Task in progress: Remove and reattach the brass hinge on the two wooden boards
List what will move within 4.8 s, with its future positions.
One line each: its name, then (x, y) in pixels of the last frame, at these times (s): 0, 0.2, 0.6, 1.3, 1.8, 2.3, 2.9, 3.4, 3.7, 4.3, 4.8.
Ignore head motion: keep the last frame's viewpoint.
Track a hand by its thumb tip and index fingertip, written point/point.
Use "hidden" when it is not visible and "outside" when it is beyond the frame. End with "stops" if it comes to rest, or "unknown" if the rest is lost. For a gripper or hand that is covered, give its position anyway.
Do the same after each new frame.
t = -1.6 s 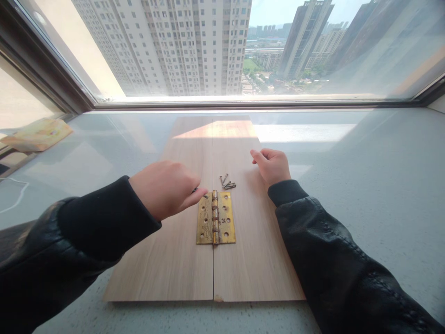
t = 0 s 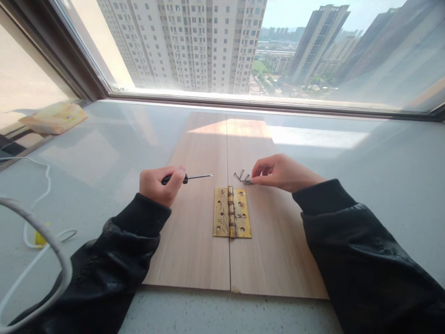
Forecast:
silver metal screw: (249, 182) (246, 181) (216, 200) (242, 180) (227, 189) (219, 201) stops
right hand: (252, 181)/(253, 182) (248, 178)/(249, 180) (222, 193)/(220, 196) (245, 174)/(246, 175) (235, 188)/(234, 189) (226, 199)/(225, 204) (225, 199)/(227, 205) (223, 199)/(226, 206) (223, 198)/(226, 206) (223, 197)/(226, 205) (223, 196)/(222, 202)

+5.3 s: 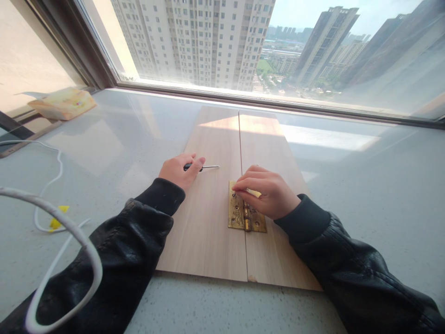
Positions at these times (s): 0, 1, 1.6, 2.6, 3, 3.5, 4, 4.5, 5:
small black-handled screwdriver: (201, 167) (201, 167) (202, 168) (201, 168) (201, 169) (201, 169) (205, 164) (235, 166) (237, 171)
left hand: (204, 158)/(198, 174) (204, 159)/(198, 174) (204, 159)/(197, 174) (205, 159)/(197, 175) (204, 159)/(197, 174) (205, 159)/(198, 174) (202, 159)/(198, 169) (244, 169)/(241, 154) (247, 178)/(250, 156)
right hand: (239, 191)/(233, 194) (236, 194)/(233, 195) (238, 193)/(232, 192) (234, 195)/(236, 196) (236, 193)/(231, 194) (236, 192)/(232, 194) (255, 163)/(252, 169) (260, 158)/(258, 169) (259, 160)/(256, 169)

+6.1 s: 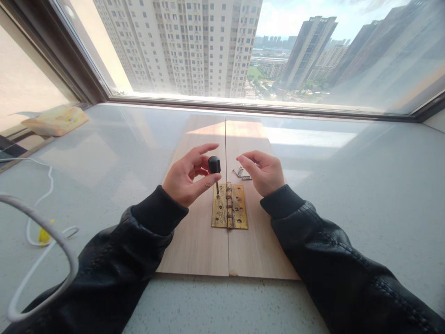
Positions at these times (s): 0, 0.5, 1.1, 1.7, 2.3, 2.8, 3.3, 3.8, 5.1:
left hand: (222, 179)/(219, 149) (222, 179)/(221, 162) (223, 178)/(225, 167) (222, 179)/(224, 169) (227, 185)/(223, 172) (226, 184)/(225, 176) (222, 179)/(220, 171) (265, 285)/(263, 280) (267, 280)/(265, 275)
right hand: (239, 155)/(237, 161) (212, 156)/(209, 160) (217, 170)/(212, 165) (215, 172)/(215, 169) (209, 175)/(218, 173) (209, 171)/(217, 169) (213, 174)/(215, 170) (214, 171)/(222, 166) (215, 178)/(212, 175)

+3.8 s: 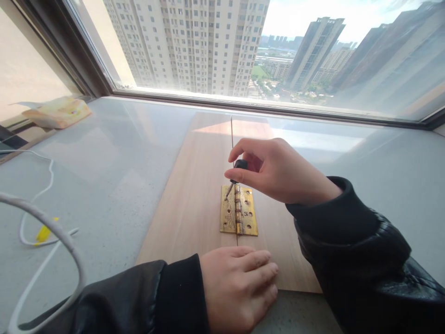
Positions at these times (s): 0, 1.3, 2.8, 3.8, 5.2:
left hand: (280, 299)/(276, 292) (280, 293)/(277, 286) (263, 308)/(279, 300) (278, 305)/(284, 296) (277, 304)/(280, 296)
right hand: (227, 174)/(236, 169) (229, 182)/(224, 179) (225, 177)/(227, 175) (218, 183)/(235, 179) (218, 179)/(247, 179)

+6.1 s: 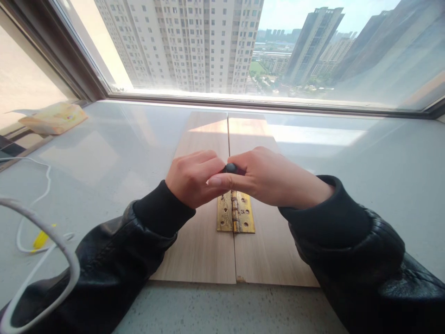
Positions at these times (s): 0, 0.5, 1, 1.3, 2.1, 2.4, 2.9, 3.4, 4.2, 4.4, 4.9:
small black-handled screwdriver: (229, 172) (220, 170) (227, 169) (223, 170) (226, 173) (227, 171) (224, 177) (224, 175) (224, 173) (225, 172) (220, 170)
left hand: (236, 179)/(215, 184) (229, 177)/(224, 175) (242, 188)/(231, 165) (235, 179)/(224, 172) (237, 182)/(224, 167) (233, 179)/(230, 173) (237, 181)/(236, 181) (233, 181)/(230, 178) (233, 179)/(237, 177) (235, 178)/(238, 170) (238, 176)/(227, 170)
right hand: (208, 183)/(245, 186) (225, 166)/(214, 162) (220, 173)/(235, 170) (213, 170)/(230, 168) (226, 169)/(224, 171) (220, 170)/(232, 170) (211, 170)/(229, 165) (219, 163)/(225, 169) (227, 165)/(221, 164) (226, 167)/(231, 166) (210, 167)/(223, 166)

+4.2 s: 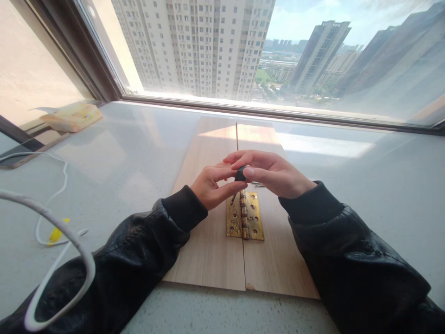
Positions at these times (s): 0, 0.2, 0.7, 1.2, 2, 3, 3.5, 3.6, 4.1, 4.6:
small black-handled screwdriver: (239, 179) (241, 178) (236, 176) (229, 178) (240, 181) (235, 187) (240, 190) stops
left hand: (248, 186)/(251, 184) (250, 185)/(252, 177) (253, 183)/(241, 177) (242, 178)/(211, 185) (253, 178)/(220, 184) (243, 195)/(218, 193) (250, 189)/(224, 192) (248, 192)/(225, 191) (250, 182)/(226, 186) (253, 179)/(224, 186)
right hand: (244, 172)/(237, 171) (244, 174)/(248, 173) (229, 174)/(240, 172) (270, 138)/(267, 148) (311, 177)/(308, 186) stops

